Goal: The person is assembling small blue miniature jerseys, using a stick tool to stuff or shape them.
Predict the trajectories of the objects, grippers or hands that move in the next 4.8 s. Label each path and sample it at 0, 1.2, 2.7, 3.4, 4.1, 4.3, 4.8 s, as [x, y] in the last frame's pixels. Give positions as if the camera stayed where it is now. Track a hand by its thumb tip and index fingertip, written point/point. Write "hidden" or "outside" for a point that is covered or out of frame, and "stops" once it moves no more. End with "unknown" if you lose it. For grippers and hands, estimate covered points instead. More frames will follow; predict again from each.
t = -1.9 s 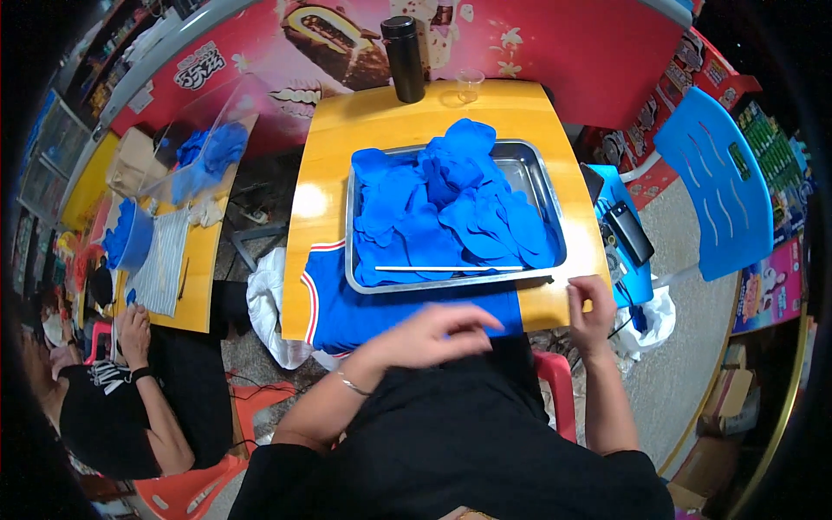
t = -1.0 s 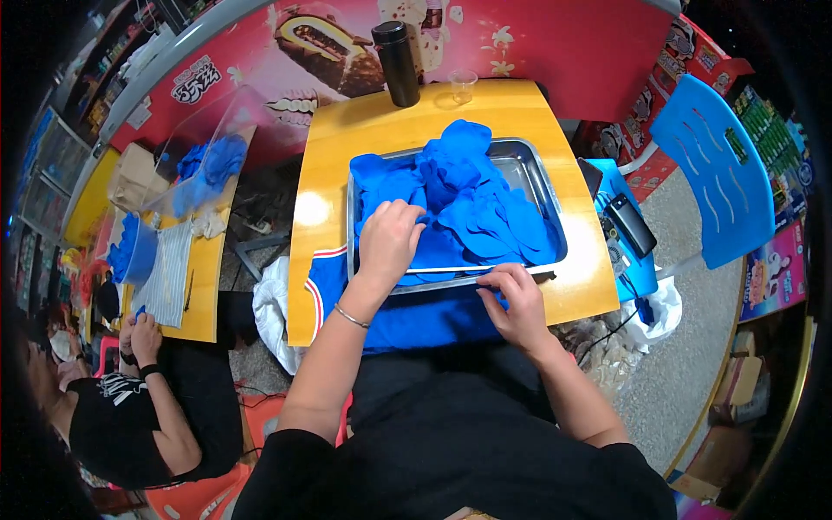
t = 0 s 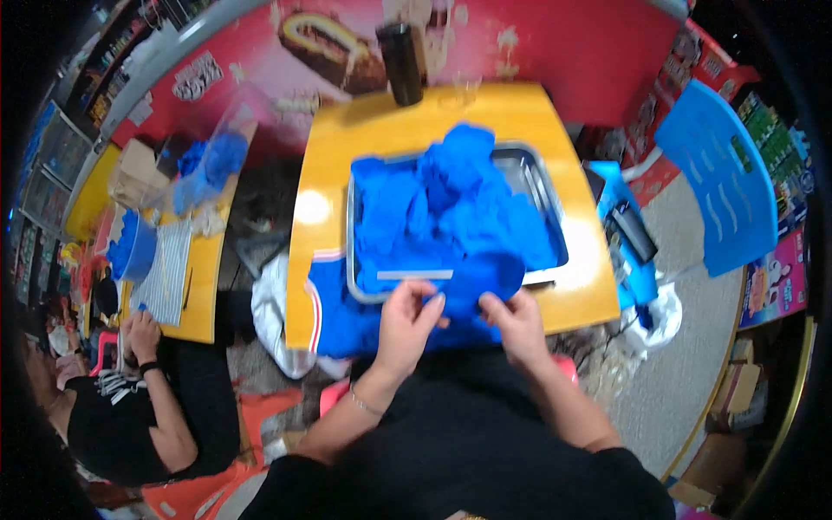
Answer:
small blue fabric piece: [478, 282] [533, 302] [528, 288] [408, 269] [392, 279] [374, 294] [362, 309]
left hand: [445, 295]/[439, 288] [483, 337]/[462, 313] [432, 262]/[430, 243] [431, 262]/[420, 252] [435, 260]/[434, 251] [430, 270]/[431, 262] [418, 268]/[416, 258]
right hand: [484, 297]/[481, 297] [466, 319]/[489, 322] [463, 272]/[470, 260] [448, 258]/[450, 250] [454, 260]/[453, 257] [452, 256]/[448, 248] [444, 267]/[447, 265]

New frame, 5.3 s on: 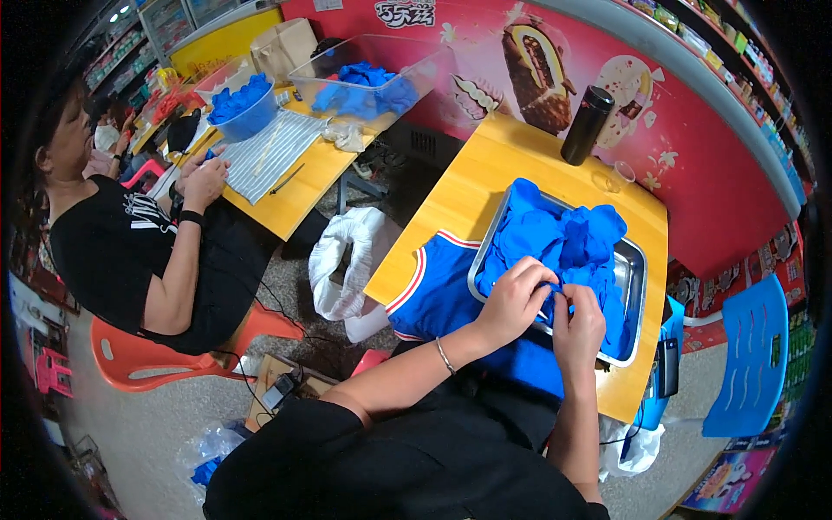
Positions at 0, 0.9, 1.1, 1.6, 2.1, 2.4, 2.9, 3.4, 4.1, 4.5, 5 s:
small blue fabric piece: [551, 295] [544, 282] [546, 286] [540, 284] [547, 293] [546, 290] [544, 292] [541, 291] [548, 303] [536, 277] [533, 279]
left hand: [549, 283]/[552, 278] [545, 291]/[551, 269] [542, 284]/[550, 277] [542, 292]/[545, 279] [545, 296]/[551, 287] [548, 296]/[546, 290] [546, 297]/[547, 282] [548, 293]/[545, 282] [549, 300]/[547, 295] [535, 272]/[531, 266] [530, 275]/[529, 265]
right hand: [564, 291]/[567, 289] [563, 286]/[565, 285] [558, 293]/[557, 294] [561, 281]/[563, 283] [557, 288]/[559, 285] [552, 295]/[551, 290] [559, 293]/[560, 290] [559, 286]/[562, 284] [563, 289]/[563, 288] [554, 287]/[561, 284] [547, 293]/[553, 291]

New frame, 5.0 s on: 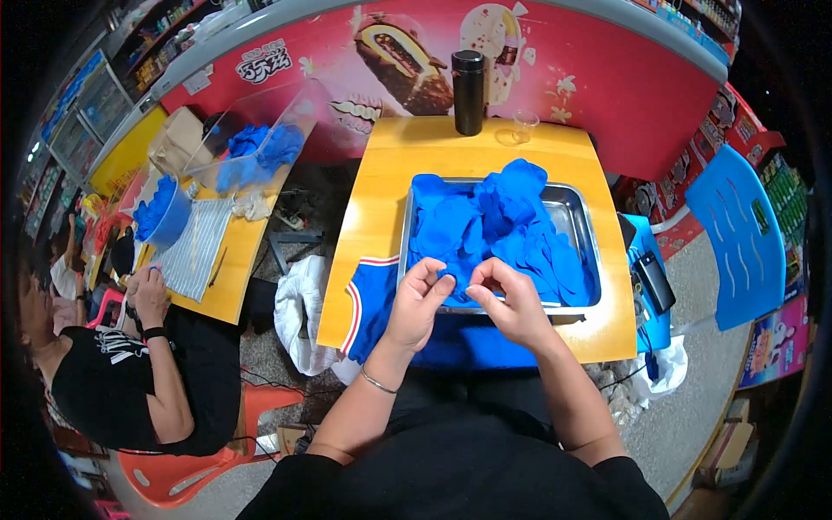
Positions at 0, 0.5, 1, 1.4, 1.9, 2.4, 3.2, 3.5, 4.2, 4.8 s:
small blue fabric piece: [458, 278] [457, 293] [463, 297] [466, 294] [471, 300] [471, 294] [466, 295] [462, 299] [463, 300] [469, 292]
left hand: [454, 275]/[450, 266] [458, 279]/[457, 273] [464, 280]/[463, 274] [475, 305]/[472, 288] [463, 310]/[470, 290] [465, 292]/[470, 279] [453, 293]/[460, 282] [448, 289]/[459, 278] [459, 292]/[457, 285] [458, 288]/[470, 280]
right hand: [476, 286]/[482, 282] [468, 308]/[476, 296] [477, 306]/[487, 301] [484, 291]/[490, 286] [486, 294]/[488, 287] [484, 296]/[481, 278] [480, 283]/[476, 275] [479, 285]/[473, 280] [476, 286]/[480, 285] [484, 274]/[486, 276]

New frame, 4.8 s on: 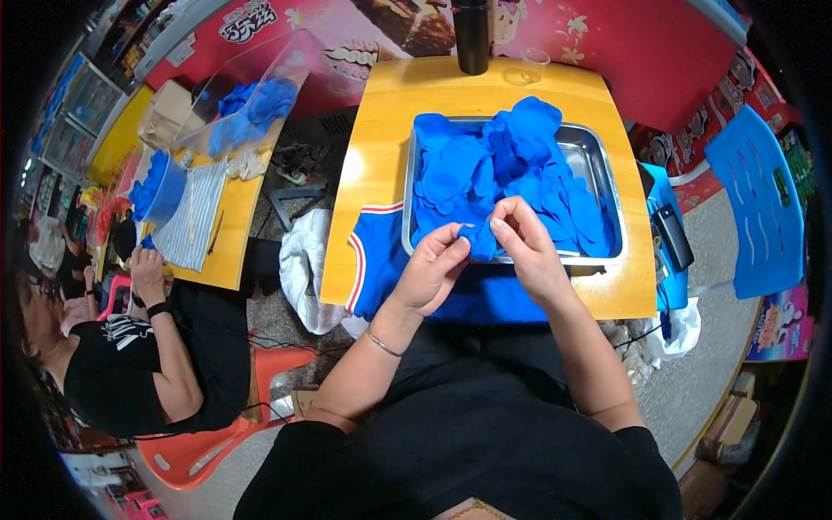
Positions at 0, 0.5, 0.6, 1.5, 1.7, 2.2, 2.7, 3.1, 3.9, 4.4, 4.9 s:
small blue fabric piece: [480, 240] [477, 237] [474, 235] [469, 239] [471, 239] [471, 240] [471, 217] [464, 188] [459, 195] [458, 187] [466, 182]
left hand: [467, 237]/[480, 227] [467, 235]/[475, 229] [467, 235]/[473, 230] [458, 237]/[460, 235] [464, 237]/[467, 231] [455, 227]/[467, 221] [471, 210]/[473, 206] [452, 177]/[459, 175] [442, 186]/[453, 180] [458, 191]/[461, 182] [450, 191]/[459, 172]
right hand: [496, 220]/[498, 222] [496, 221]/[494, 222] [497, 221]/[494, 220] [486, 224]/[486, 226] [491, 225]/[490, 227] [492, 231]/[493, 231] [487, 197]/[493, 194] [487, 190]/[486, 172] [479, 197]/[489, 191] [480, 197]/[491, 201] [490, 189]/[489, 190]

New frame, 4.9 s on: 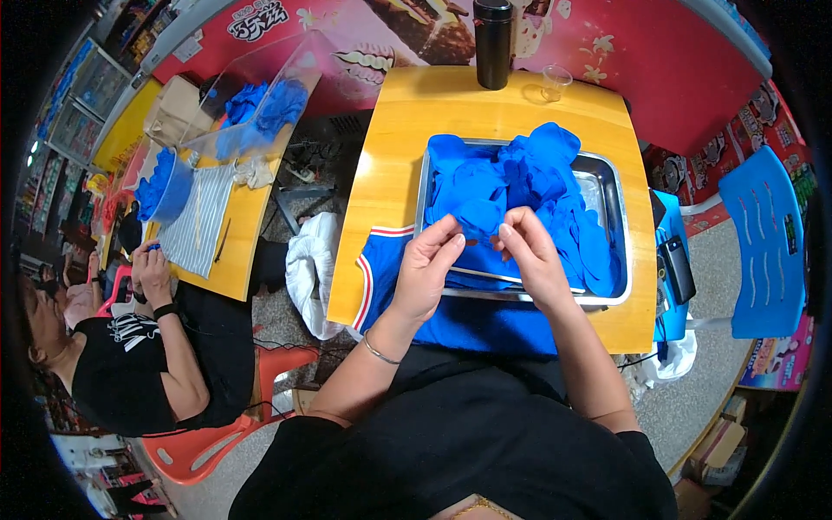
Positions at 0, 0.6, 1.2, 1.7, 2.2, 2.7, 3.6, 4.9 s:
small blue fabric piece: [478, 221] [476, 225] [494, 234] [476, 246] [475, 255] [483, 258] [481, 245] [429, 223]
left hand: [462, 231]/[472, 210] [467, 233]/[470, 223] [487, 237]/[472, 228] [466, 248]/[470, 234] [457, 266]/[466, 240] [460, 253]/[477, 242] [478, 250]/[479, 250] [425, 222]/[428, 206]
right hand: [502, 230]/[501, 230] [494, 243]/[499, 229] [508, 230]/[516, 229] [493, 226]/[498, 228] [486, 236]/[492, 236] [490, 235]/[497, 234] [497, 249]/[509, 245] [518, 273]/[521, 261]

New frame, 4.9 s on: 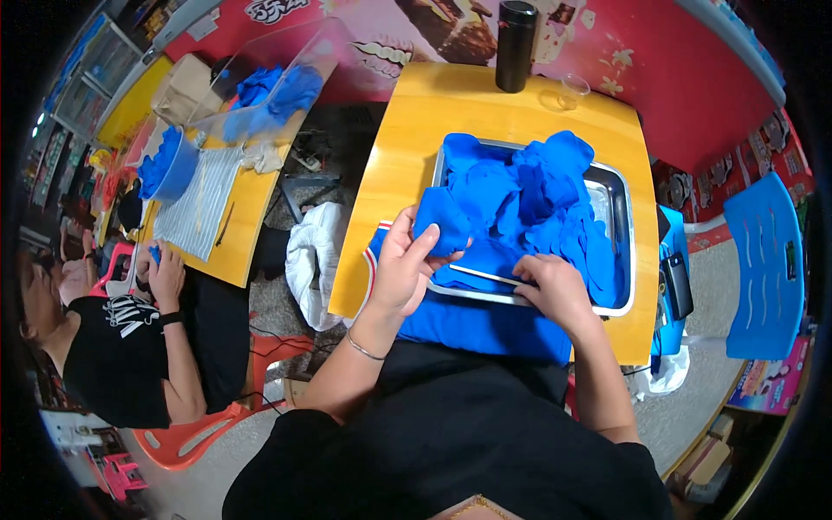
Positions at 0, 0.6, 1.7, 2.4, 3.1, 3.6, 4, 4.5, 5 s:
small blue fabric piece: [442, 222] [434, 236] [456, 262] [460, 257] [467, 283] [463, 281] [457, 285] [454, 287] [467, 310]
thin white stick: [504, 279] [508, 264] [487, 276] [500, 264] [498, 307] [500, 281] stops
left hand: [439, 220]/[442, 204] [420, 220]/[434, 208] [433, 230]/[457, 211] [450, 238]/[456, 219] [455, 265]/[468, 251] [466, 250]/[474, 225] [460, 254]/[470, 226] [463, 256]/[472, 233] [487, 278]/[500, 269]
right hand: [525, 278]/[528, 266] [543, 276]/[541, 267] [503, 289]/[502, 282] [521, 272]/[522, 266] [507, 299]/[496, 295] [509, 289]/[505, 281] [507, 295]/[500, 284] [506, 294]/[502, 281] [506, 304]/[494, 301]

